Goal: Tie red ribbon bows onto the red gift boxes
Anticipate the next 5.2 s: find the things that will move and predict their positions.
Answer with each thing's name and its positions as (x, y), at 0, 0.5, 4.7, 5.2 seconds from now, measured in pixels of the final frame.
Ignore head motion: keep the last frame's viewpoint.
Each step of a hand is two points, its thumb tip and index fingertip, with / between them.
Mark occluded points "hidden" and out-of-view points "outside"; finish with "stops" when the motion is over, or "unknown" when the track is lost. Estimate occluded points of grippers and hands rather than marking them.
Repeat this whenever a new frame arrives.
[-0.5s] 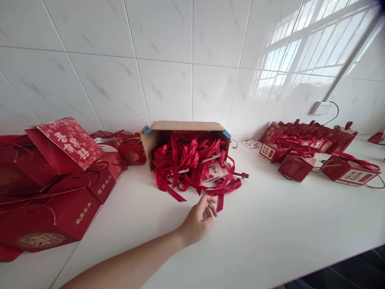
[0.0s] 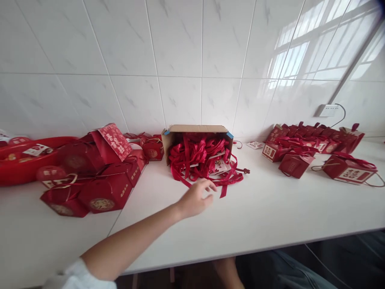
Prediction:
left hand: (210, 195)/(214, 191) (117, 191)/(88, 186) unknown

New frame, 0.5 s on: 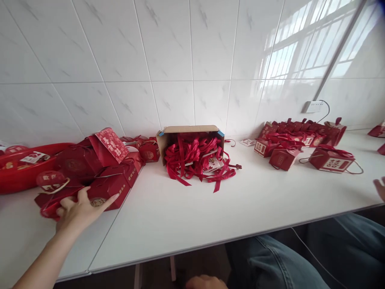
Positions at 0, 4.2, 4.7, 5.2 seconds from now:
right hand: (216, 269)/(207, 261) (288, 208)/(283, 203) (289, 209)/(287, 206) (278, 208)/(279, 214)

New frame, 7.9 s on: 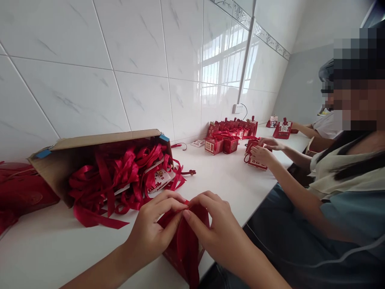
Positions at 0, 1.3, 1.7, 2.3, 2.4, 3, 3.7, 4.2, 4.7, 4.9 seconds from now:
small square red gift box: (183, 241) (185, 239) (182, 244) (177, 251) (176, 252) (174, 251) (166, 247) (166, 243) stops
red satin ribbon: (189, 249) hidden (235, 266) (201, 252) (201, 251) (198, 254) (186, 234) (190, 235) (196, 214) (200, 214)
left hand: (181, 210)/(188, 213) (180, 217)/(180, 210) (169, 199)/(173, 194) (168, 197)/(173, 189) (169, 198)/(173, 188) (170, 198)/(169, 213) (155, 202)/(153, 211) (161, 197)/(167, 190) (159, 201)/(146, 214) (146, 190)/(132, 202)

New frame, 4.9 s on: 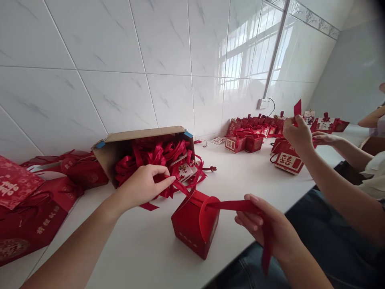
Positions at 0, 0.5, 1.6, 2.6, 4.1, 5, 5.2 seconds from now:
small square red gift box: (196, 223) (196, 225) (213, 220) stops
red satin ribbon: (226, 206) (229, 200) (164, 185) (176, 166) (185, 153) (199, 151) (204, 150)
left hand: (176, 178)/(165, 187) (164, 194)/(158, 192) (138, 148)/(132, 145) (174, 117)/(170, 117) (176, 115)/(172, 110) (204, 120)/(197, 117) (215, 120)/(202, 123)
right hand: (248, 196)/(260, 219) (274, 186)/(270, 189) (253, 158)/(255, 144) (232, 112)/(224, 120) (250, 107)/(241, 111) (227, 118)/(222, 122) (219, 127)/(214, 127)

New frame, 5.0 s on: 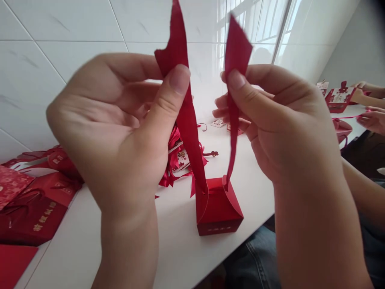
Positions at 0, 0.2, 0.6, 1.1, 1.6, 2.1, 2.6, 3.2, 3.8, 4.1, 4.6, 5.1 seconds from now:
small square red gift box: (218, 208) (218, 208) (218, 208) (218, 208) (218, 208) (218, 208) (218, 208) (218, 208) (218, 208) (218, 208) (238, 257) (229, 264)
red satin ribbon: (189, 132) (197, 131) (216, 113) (220, 121) (223, 113) (202, 153) (200, 144) (219, 129) (220, 188) (217, 194) (216, 196) (216, 198)
right hand: (231, 72)/(223, 82) (218, 92)/(210, 93) unknown

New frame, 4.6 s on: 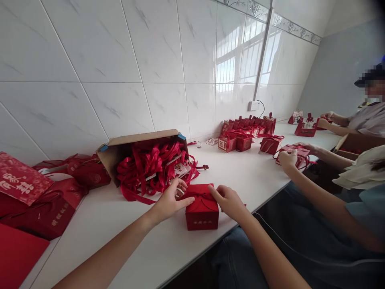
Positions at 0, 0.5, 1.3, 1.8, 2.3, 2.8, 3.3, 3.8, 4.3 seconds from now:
small square red gift box: (202, 208) (203, 207) (203, 212) (202, 215) (203, 214) (201, 219) stops
red satin ribbon: (202, 196) (201, 196) (211, 196) (204, 196) (202, 190) (201, 192) (204, 192) (198, 193) (199, 196)
left hand: (195, 197)/(187, 189) (197, 200)/(182, 199) (198, 200)/(195, 184) (210, 186)/(207, 187) (193, 194)/(184, 204) (203, 181)/(206, 184) (197, 191)/(195, 194) (200, 195)/(196, 193) (198, 191)/(196, 190)
right hand: (210, 184)/(220, 199) (209, 187)/(225, 198) (217, 195)/(209, 188) (207, 192)/(205, 191) (203, 188)/(203, 193) (200, 196)/(198, 202) (202, 191)/(206, 204) (200, 196)/(200, 193) (202, 195)/(198, 198)

